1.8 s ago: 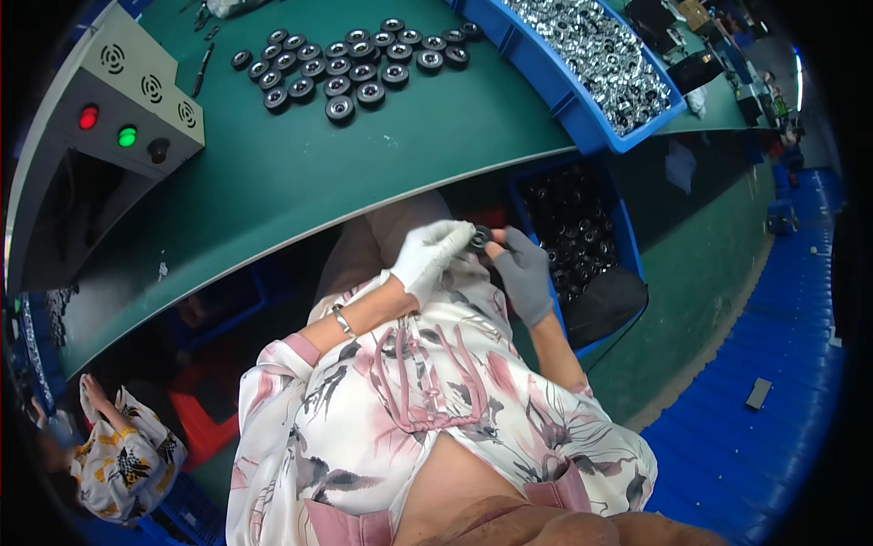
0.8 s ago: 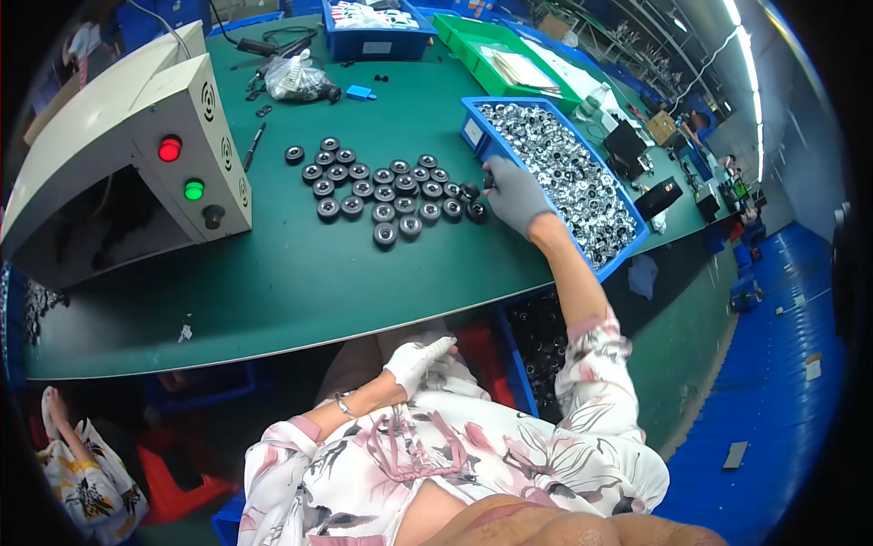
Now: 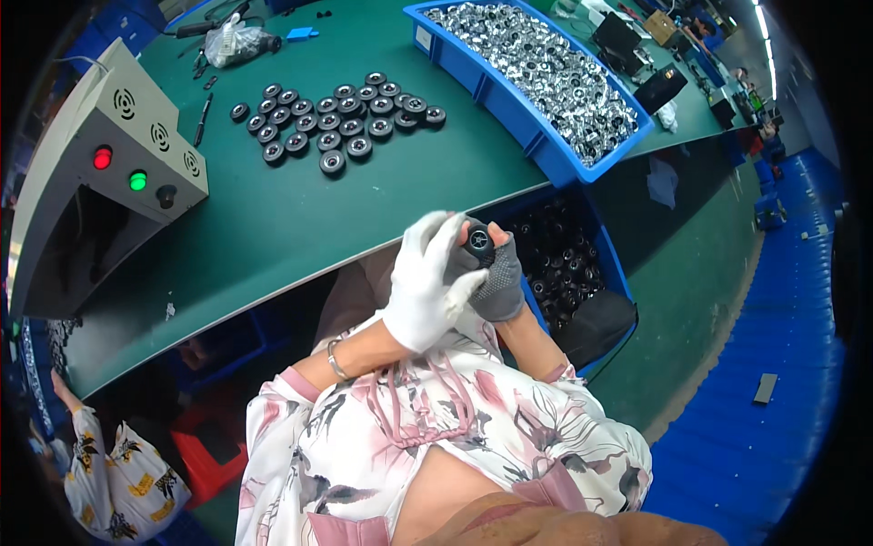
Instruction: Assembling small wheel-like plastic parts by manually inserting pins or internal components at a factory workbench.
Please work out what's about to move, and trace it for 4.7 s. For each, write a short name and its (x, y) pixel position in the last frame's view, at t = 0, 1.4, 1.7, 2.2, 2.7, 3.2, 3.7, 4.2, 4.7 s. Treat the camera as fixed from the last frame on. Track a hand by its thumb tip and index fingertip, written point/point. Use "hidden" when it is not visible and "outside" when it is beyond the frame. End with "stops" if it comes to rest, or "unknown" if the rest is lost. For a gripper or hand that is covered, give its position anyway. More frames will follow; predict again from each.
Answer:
black wheel with silver hub: (479, 240) (452, 270) (449, 267) (448, 268) (452, 271) (450, 270) (452, 274) (463, 280) hidden
left hand: (469, 268)/(461, 221) (458, 290)/(460, 251) (446, 284)/(452, 249) (440, 282)/(450, 249) (441, 283)/(453, 253) (457, 285)/(449, 251) (461, 287)/(455, 257) (456, 272)/(468, 261) (446, 278)/(457, 252)
right hand: (498, 221)/(461, 231) (462, 264)/(436, 265) (443, 274)/(438, 270) (437, 280)/(451, 267) (439, 279)/(446, 267) (461, 263)/(431, 276) (464, 261)/(461, 278) (475, 271)/(471, 280) (445, 142)/(433, 122)

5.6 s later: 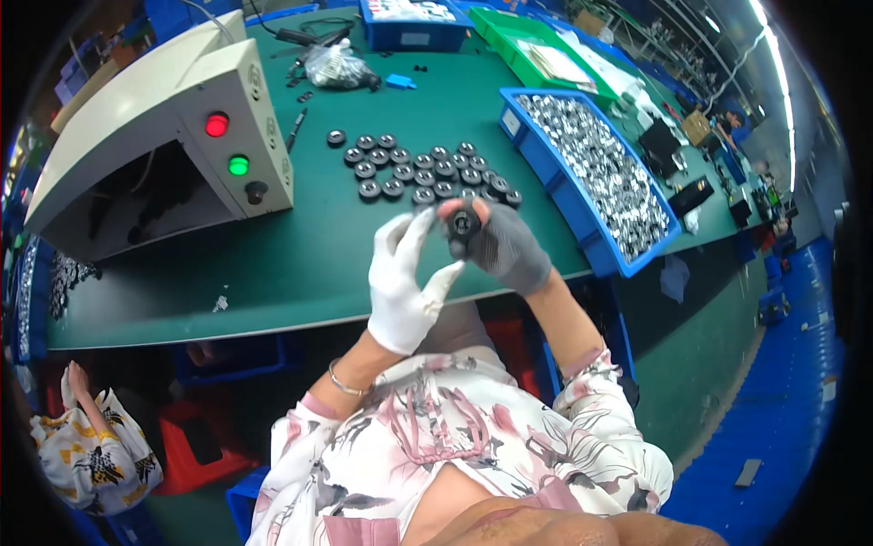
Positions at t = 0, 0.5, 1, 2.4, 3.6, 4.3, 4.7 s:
black wheel with silver hub: (464, 222) (497, 308) (494, 319) (492, 328) (542, 334) hidden hidden
left hand: (455, 268)/(438, 221) (499, 325)/(505, 289) (490, 334)/(501, 301) (495, 333)/(494, 328) (503, 356)/(509, 329) (487, 339)/(493, 302) (486, 350)/(488, 342)
right hand: (477, 199)/(441, 208) (511, 298)/(479, 305) (510, 303)/(480, 310) (505, 322)/(495, 322) (551, 329)/(544, 336) (487, 343)/(490, 340) (485, 341)/(490, 337)

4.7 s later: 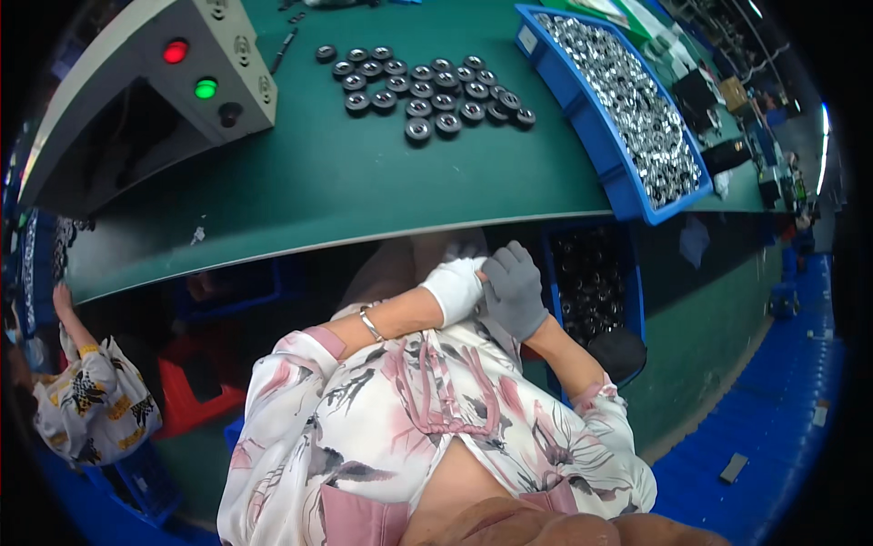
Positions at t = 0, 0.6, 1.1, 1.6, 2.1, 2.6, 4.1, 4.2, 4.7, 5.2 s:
black wheel with silver hub: (325, 53) (323, 50) (472, 176) (510, 251) (496, 261) (491, 274) (572, 281) hidden hidden hidden
cluster of black wheels: (421, 90) (421, 90) (421, 90) (421, 90) (421, 90) (421, 90) (421, 90) (421, 90) (424, 89) (423, 49)
left hand: (486, 288)/(489, 278) (485, 289)/(485, 277) (456, 229)/(439, 166) (508, 271)/(517, 232) (500, 280)/(505, 242) (491, 258)/(490, 256) (506, 262)/(510, 265) (507, 274)/(511, 271) (411, 149)/(404, 80) (423, 77)/(415, 42)
right hand: (483, 277)/(490, 274) (325, 55)/(322, 43) (490, 143)/(455, 176) (534, 235)/(490, 223) (521, 240)/(484, 252) (517, 252)/(472, 266) (574, 288)/(580, 281) (591, 280)/(601, 269) (434, 146)/(438, 95) (430, 76)/(436, 47)

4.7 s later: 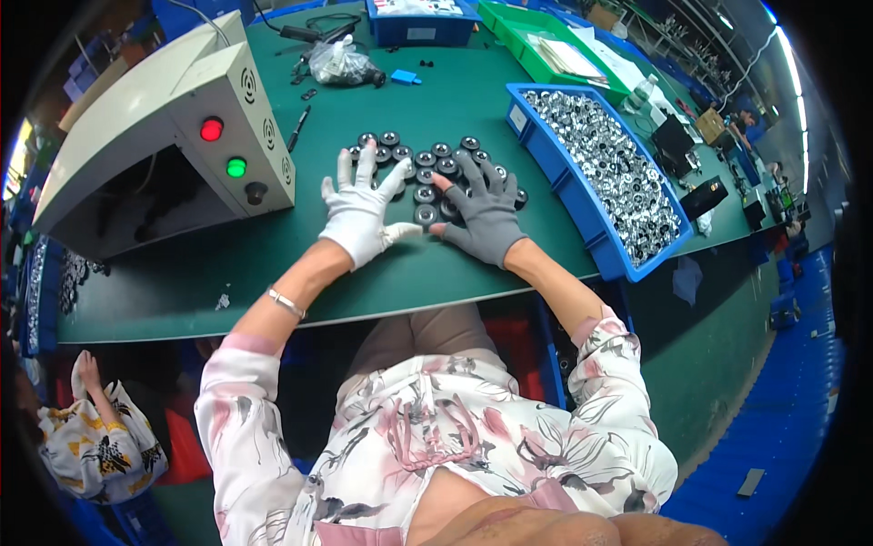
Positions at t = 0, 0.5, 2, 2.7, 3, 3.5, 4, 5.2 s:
black wheel with silver hub: (520, 198) hidden hidden (490, 146) stops
cluster of black wheels: (426, 172) (423, 128) (428, 110) stops
black wheel with silver hub: hidden hidden (425, 122) (418, 148) (419, 147) (420, 161) stops
black wheel with silver hub: hidden hidden (466, 123) (466, 161) stops
black wheel with silver hub: hidden hidden hidden hidden (447, 100) (455, 83) (472, 183) (451, 291)
left hand: (417, 231)/(408, 165) (423, 157)/(415, 123) (430, 132)/(428, 105) (428, 160)/(417, 141) (427, 158)/(416, 140) (426, 172)/(418, 154) (474, 209)/(468, 168) (463, 302)/(455, 267)
right hand: (437, 226)/(438, 178) (430, 157)/(434, 127) (462, 131)/(469, 117) (454, 86)/(459, 86) (455, 92)/(463, 88) (456, 87)/(460, 78) (480, 182)/(463, 181) (464, 288)/(456, 279)

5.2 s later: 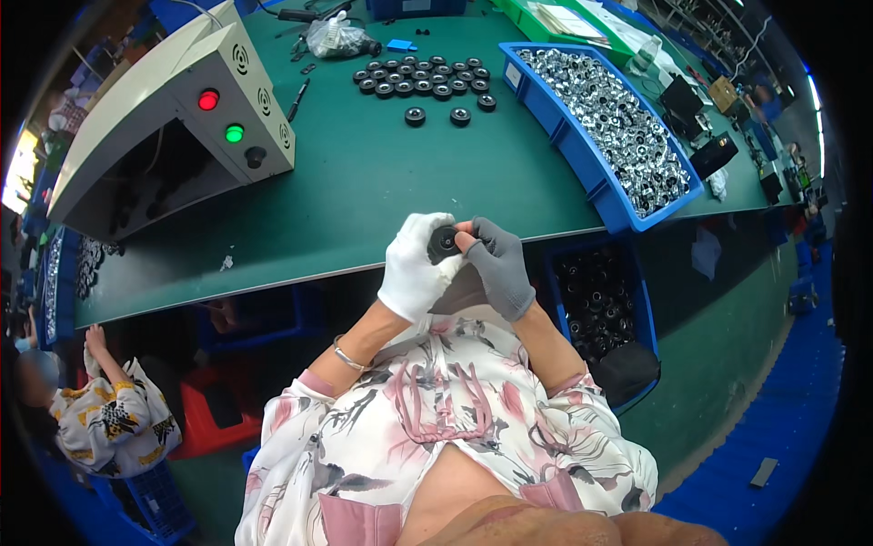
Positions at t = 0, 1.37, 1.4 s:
black wheel with silver hub: (447, 242) (461, 272) (461, 273)
left hand: (460, 254)/(449, 216) (457, 276)/(453, 252) (455, 275)/(454, 256)
right hand: (460, 237)/(453, 231) (478, 267)/(460, 269) (476, 270)/(461, 270)

